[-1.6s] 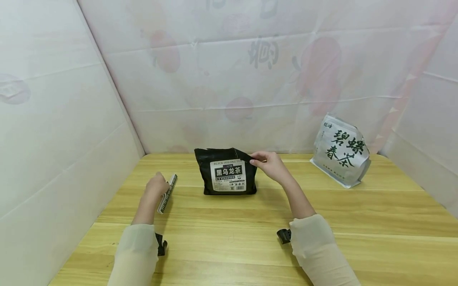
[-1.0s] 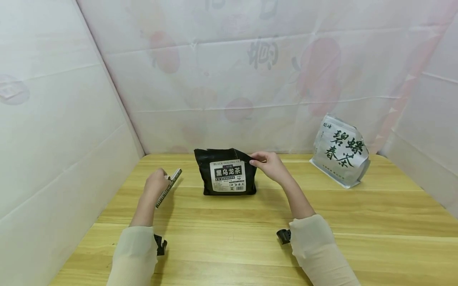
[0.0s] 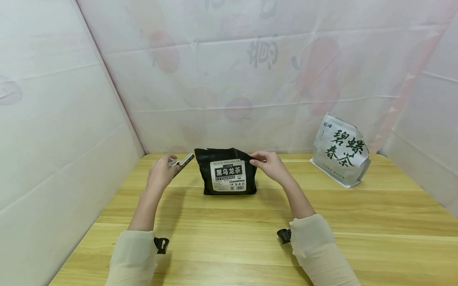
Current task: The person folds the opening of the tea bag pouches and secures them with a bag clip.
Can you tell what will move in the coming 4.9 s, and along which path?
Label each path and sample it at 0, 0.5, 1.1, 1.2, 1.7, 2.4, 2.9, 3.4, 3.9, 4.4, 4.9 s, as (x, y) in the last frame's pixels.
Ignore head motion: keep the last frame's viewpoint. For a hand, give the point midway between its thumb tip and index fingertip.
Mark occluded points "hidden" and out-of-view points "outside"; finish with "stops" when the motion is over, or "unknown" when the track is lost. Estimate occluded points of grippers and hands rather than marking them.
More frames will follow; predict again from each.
white bag clip with dark lettering: (177, 168) (180, 163) (184, 155) (185, 153) (191, 144) (209, 139) (225, 140) (228, 144) (229, 146) (230, 148) (230, 150)
left hand: (182, 163) (187, 157) (189, 149) (190, 148) (195, 139) (216, 133) (231, 135) (239, 138) (241, 141) (243, 140) (243, 146)

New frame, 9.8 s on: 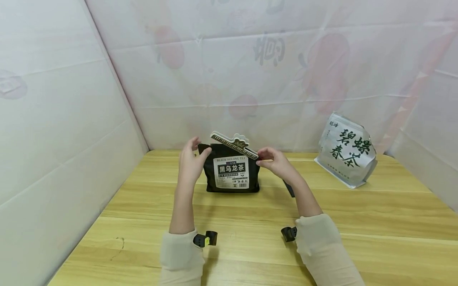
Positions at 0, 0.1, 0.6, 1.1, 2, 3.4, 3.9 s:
white bag clip with dark lettering: (235, 145) (235, 145) (235, 145) (235, 145) (221, 145) (211, 145) (211, 145)
black oolong tea pouch: (230, 168) (230, 168) (230, 168) (230, 168) (217, 169) (209, 169) (209, 168)
left hand: (210, 141) (210, 144) (215, 158) (219, 161) (206, 160) (195, 160) (187, 155)
right hand: (263, 159) (263, 160) (260, 162) (258, 163) (249, 164) (241, 164) (254, 161)

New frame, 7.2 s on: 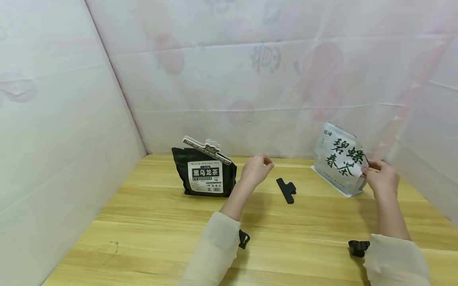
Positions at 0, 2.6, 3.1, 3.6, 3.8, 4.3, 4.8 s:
white tea pouch with green characters: (341, 159) (347, 175) (345, 175) (345, 174) (346, 175) (340, 174) (329, 173)
left hand: (282, 164) (328, 177) (328, 180) (331, 178) (331, 178) (325, 174) (314, 168)
right hand: (372, 166) (384, 176) (379, 173) (379, 172) (377, 173) (373, 170) (364, 170)

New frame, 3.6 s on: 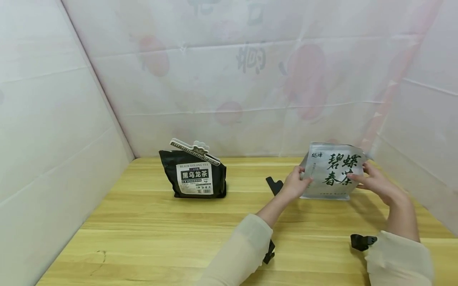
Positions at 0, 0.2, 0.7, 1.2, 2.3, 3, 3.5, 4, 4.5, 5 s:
white tea pouch with green characters: (332, 171) (332, 171) (327, 171) (316, 170) (301, 170) (291, 170) (286, 169) stops
black bag clip: (274, 187) (274, 187) (274, 187) (274, 187) (260, 182) (251, 180) hidden hidden hidden hidden
left hand: (319, 175) (318, 175) (312, 171) (302, 166) (287, 163) (276, 162) (270, 162) stops
right hand: (363, 168) (361, 168) (358, 166) (349, 166) (332, 163) (322, 163) (315, 162) (311, 165) stops

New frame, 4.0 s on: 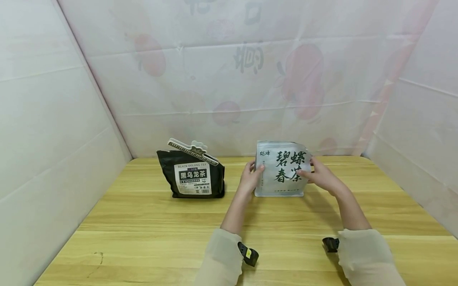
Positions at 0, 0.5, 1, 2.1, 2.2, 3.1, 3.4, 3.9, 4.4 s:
left hand: (266, 162) (266, 162) (266, 162) (260, 161) (260, 161) (261, 157) (262, 157) (261, 152) (277, 142)
right hand: (308, 164) (309, 164) (309, 165) (302, 163) (303, 162) (308, 146) (307, 148) stops

